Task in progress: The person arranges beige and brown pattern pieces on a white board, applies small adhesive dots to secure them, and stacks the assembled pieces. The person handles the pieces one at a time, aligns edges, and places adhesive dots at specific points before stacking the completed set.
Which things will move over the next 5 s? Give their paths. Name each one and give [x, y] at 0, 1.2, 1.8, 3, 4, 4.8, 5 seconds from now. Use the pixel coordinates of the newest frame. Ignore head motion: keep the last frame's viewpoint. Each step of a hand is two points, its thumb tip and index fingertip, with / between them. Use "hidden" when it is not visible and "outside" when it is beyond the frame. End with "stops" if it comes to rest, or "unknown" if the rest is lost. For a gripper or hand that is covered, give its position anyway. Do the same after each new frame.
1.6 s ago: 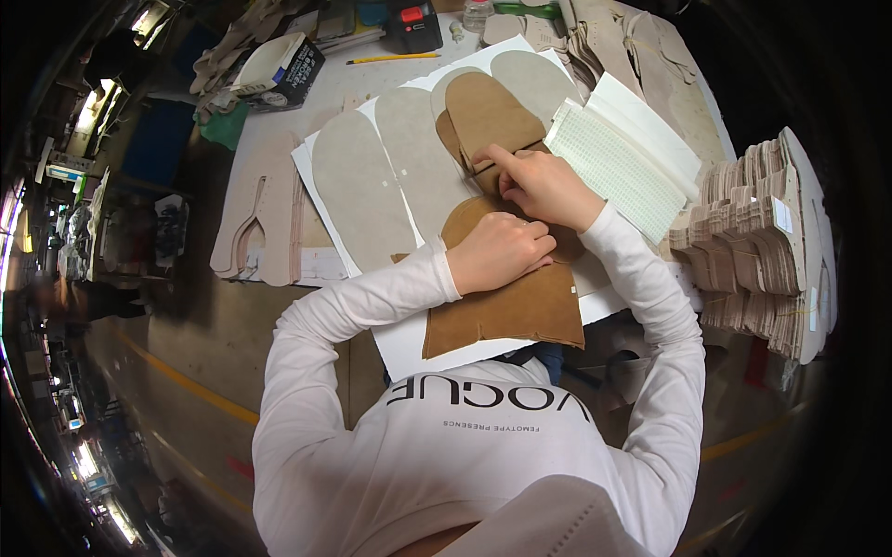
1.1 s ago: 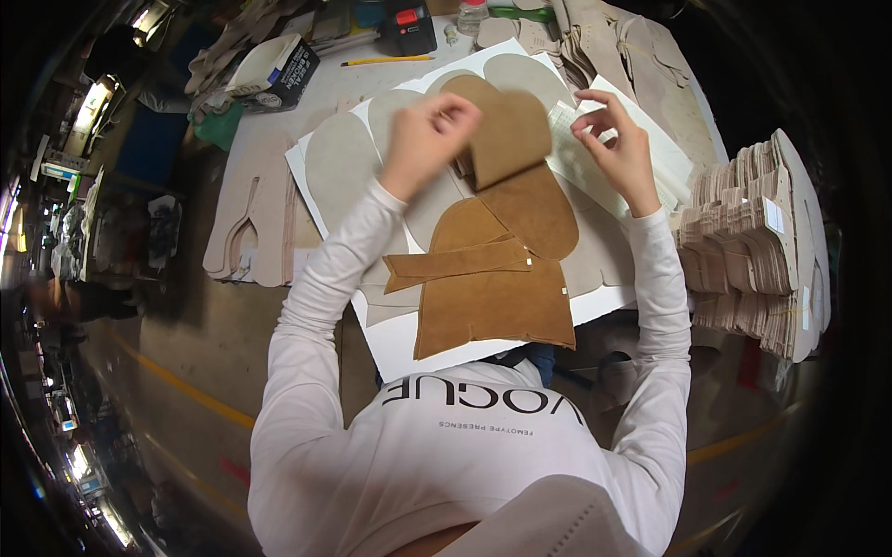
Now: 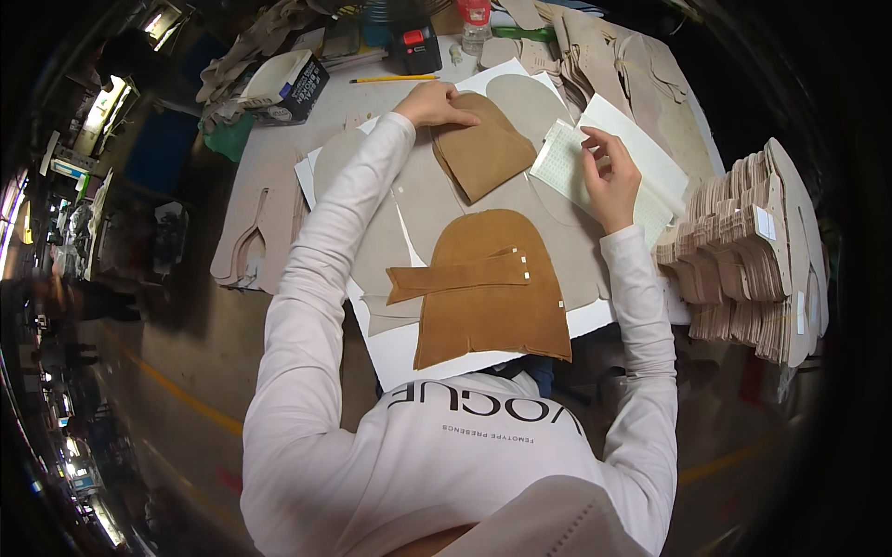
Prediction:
stack of brown oval leather pieces: [484, 148] [614, 188] [485, 289] [483, 283] [478, 297] [486, 282] [475, 259]
brown bell-shaped leather pieces: [493, 295] [493, 295] [493, 295] [493, 295] [493, 295] [493, 295] [538, 277]
narrow brown leather strips: [460, 274] [430, 206] [390, 194] [583, 312] hidden hidden hidden
left hand: [476, 125]/[448, 107] [419, 207]/[434, 183] [365, 166]/[374, 128] [475, 222]/[464, 185] [486, 231]/[498, 207] [458, 280]/[448, 250] [441, 266]/[437, 227]
right hand: [586, 152]/[583, 130] [660, 194]/[625, 126] [500, 365]/[507, 304] [589, 300]/[584, 279] [493, 368]/[495, 321] [520, 302]/[523, 253] [525, 286]/[513, 233]

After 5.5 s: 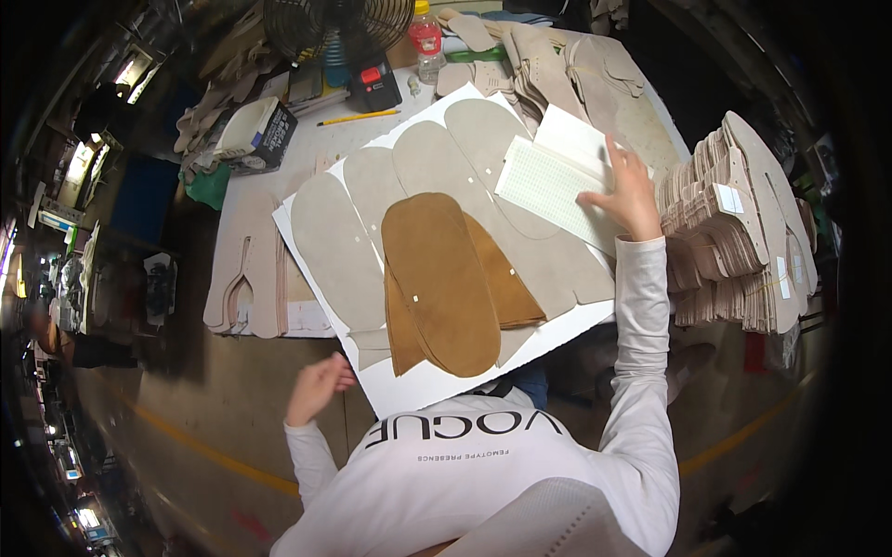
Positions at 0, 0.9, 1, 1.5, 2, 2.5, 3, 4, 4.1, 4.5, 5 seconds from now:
white board with beige pattern pieces: [453, 234] [454, 237] [451, 237] [438, 249] [353, 279] [167, 415] [161, 422] [168, 374] [161, 371] [116, 454] outside
stack of brown oval leather pieces: [440, 283] [447, 278] [450, 279] [447, 275] [342, 311] [190, 425] [184, 443] [188, 399] [187, 394] [143, 441] [200, 553]
brown bell-shaped leather pieces: [505, 285] [513, 280] [517, 280] [515, 275] [411, 274] [186, 377] [170, 400] [183, 352] [181, 344] [120, 397] [169, 517]
pale green adhesive dot sheets: [560, 178] [550, 177] [549, 175] [588, 113] [503, 97] [300, 120] [299, 98] [320, 102] [320, 102] [320, 102] hidden
left hand: [332, 351]/[347, 363] [372, 336]/[369, 309] [378, 344]/[375, 317] [373, 347]/[375, 319] [295, 408]/[309, 381] [250, 499]/[231, 489] [247, 499]/[232, 498] [241, 462]/[234, 459] [239, 462]/[228, 459] [188, 502]/[187, 489] outside
right hand: [586, 196]/[603, 134] [568, 173]/[574, 134] [578, 190]/[588, 147] [606, 142]/[614, 130] [542, 111]/[534, 91] [322, 132]/[319, 113] [312, 97]/[312, 100] [418, 55]/[420, 48] [433, 54]/[437, 42] [315, 90]/[322, 67] [157, 387]/[144, 385]

